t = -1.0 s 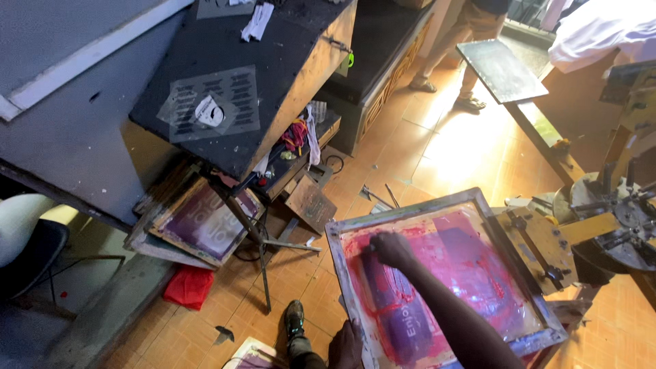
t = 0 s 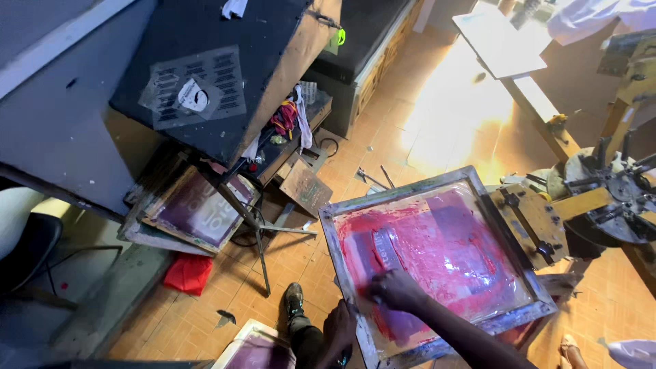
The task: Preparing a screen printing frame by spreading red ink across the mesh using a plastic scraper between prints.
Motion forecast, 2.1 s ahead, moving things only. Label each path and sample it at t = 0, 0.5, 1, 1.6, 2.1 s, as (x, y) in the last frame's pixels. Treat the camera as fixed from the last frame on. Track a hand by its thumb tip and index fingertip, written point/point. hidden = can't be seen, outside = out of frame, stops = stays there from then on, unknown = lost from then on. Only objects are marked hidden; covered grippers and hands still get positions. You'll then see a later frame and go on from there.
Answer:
small plastic ink scraper: (371, 294) (362, 248) (359, 242) (374, 267) (370, 280)
right hand: (375, 291)/(373, 293) (366, 243)/(364, 243) (356, 242)/(361, 245) (384, 262)/(369, 269) (376, 276)/(369, 278)

